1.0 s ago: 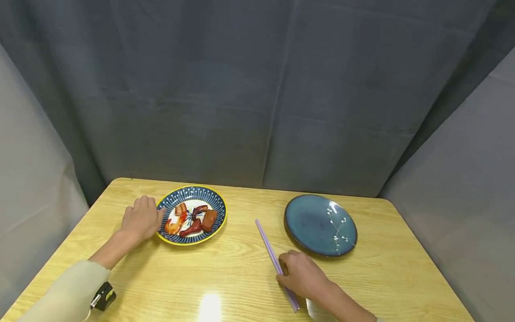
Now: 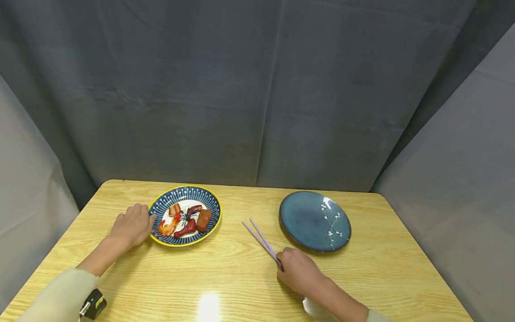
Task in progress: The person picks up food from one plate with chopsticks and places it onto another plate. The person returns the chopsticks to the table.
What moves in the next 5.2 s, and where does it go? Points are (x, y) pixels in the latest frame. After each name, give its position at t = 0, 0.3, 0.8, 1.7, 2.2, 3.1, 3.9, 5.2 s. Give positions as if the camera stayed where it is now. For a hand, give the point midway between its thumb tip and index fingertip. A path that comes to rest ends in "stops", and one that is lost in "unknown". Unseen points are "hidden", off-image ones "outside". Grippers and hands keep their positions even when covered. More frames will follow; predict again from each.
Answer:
pair of purple chopsticks: (275, 257) (277, 257) (275, 255) (268, 240) (269, 246) (276, 233) (262, 224) (239, 217)
right hand: (290, 267) (292, 266) (289, 261) (274, 251) (274, 245) (279, 236) (271, 220) (248, 212)

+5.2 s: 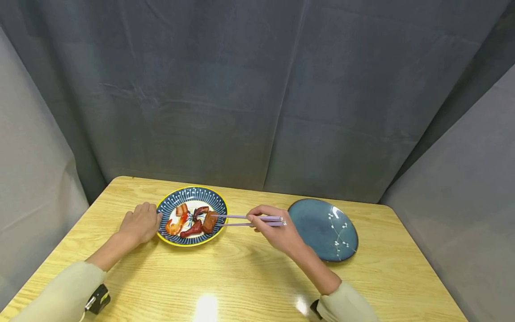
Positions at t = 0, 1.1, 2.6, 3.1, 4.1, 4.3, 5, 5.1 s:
pair of purple chopsticks: (246, 221) (232, 215) (240, 203) (253, 199) (281, 196) (290, 197) (320, 200) (322, 201)
brown rectangular meat chunk: (210, 222) (206, 220) (216, 211) (219, 208) (239, 200) (248, 199) (275, 199) (277, 198)
right hand: (255, 216) (240, 213) (254, 189) (272, 186) (302, 184) (311, 185) (340, 189) (342, 189)

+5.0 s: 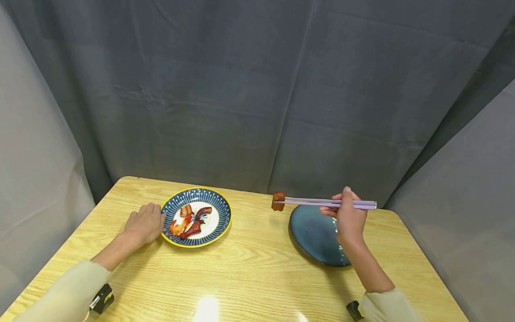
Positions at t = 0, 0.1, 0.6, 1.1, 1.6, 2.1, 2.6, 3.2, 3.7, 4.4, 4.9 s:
pair of purple chopsticks: (324, 203) (327, 203) (339, 208) (348, 214) (349, 215) (349, 215) (351, 218) (349, 222) (350, 224) (355, 226) (357, 223)
brown rectangular meat chunk: (278, 201) (281, 201) (294, 206) (304, 212) (309, 211) (310, 214) (308, 218) (306, 226) (310, 228) stops
right hand: (344, 192) (347, 192) (358, 198) (367, 203) (368, 204) (366, 204) (366, 206) (364, 209) (365, 210) (369, 211) (372, 208)

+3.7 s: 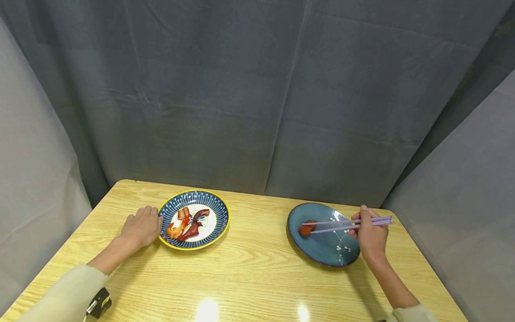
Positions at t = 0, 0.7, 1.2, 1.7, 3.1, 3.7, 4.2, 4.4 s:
pair of purple chopsticks: (348, 224) (353, 226) (355, 223) (352, 216) (320, 208) (303, 210) (286, 211) (279, 211)
right hand: (363, 210) (366, 211) (369, 208) (366, 202) (335, 195) (318, 196) (301, 197) (293, 197)

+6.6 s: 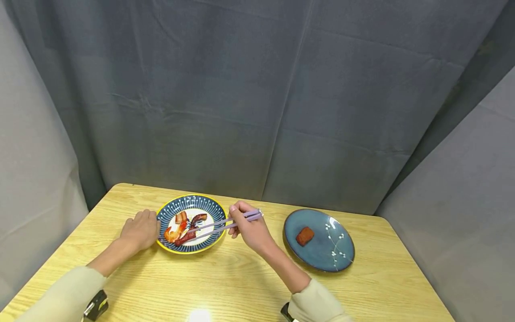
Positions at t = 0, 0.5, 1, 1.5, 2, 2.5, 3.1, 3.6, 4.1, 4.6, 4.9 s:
pair of purple chopsticks: (227, 224) (219, 227) (213, 229) (214, 228) (228, 224) (235, 220) (242, 215) (256, 213) (271, 209) (288, 206) (297, 205)
dark red chicken wing: (188, 236) (188, 237) (187, 238) (189, 239) (194, 234) (200, 228) (205, 222) (216, 217) (228, 211) (244, 205) (253, 204)
right hand: (238, 213) (230, 215) (224, 217) (231, 213) (246, 210) (256, 207) (265, 203) (276, 201) (292, 197) (311, 195) (319, 195)

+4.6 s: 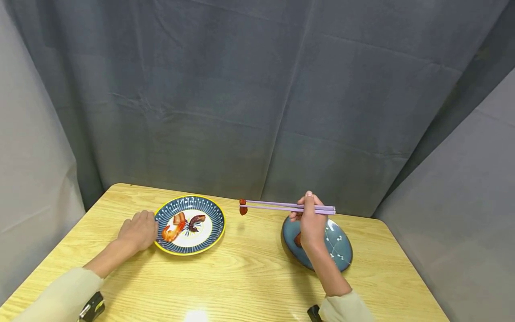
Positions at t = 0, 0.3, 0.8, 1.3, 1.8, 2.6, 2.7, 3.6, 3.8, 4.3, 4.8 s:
pair of purple chopsticks: (287, 207) (296, 207) (308, 209) (318, 211) (330, 214) (344, 219) (345, 220) (344, 222) (340, 222) stops
dark red chicken wing: (243, 207) (252, 206) (264, 207) (275, 208) (287, 210) (302, 215) (303, 216) (307, 221) stops
right hand: (310, 197) (317, 197) (329, 200) (339, 202) (350, 204) (363, 210) (364, 211) (362, 212) (358, 212) (355, 211) (354, 211)

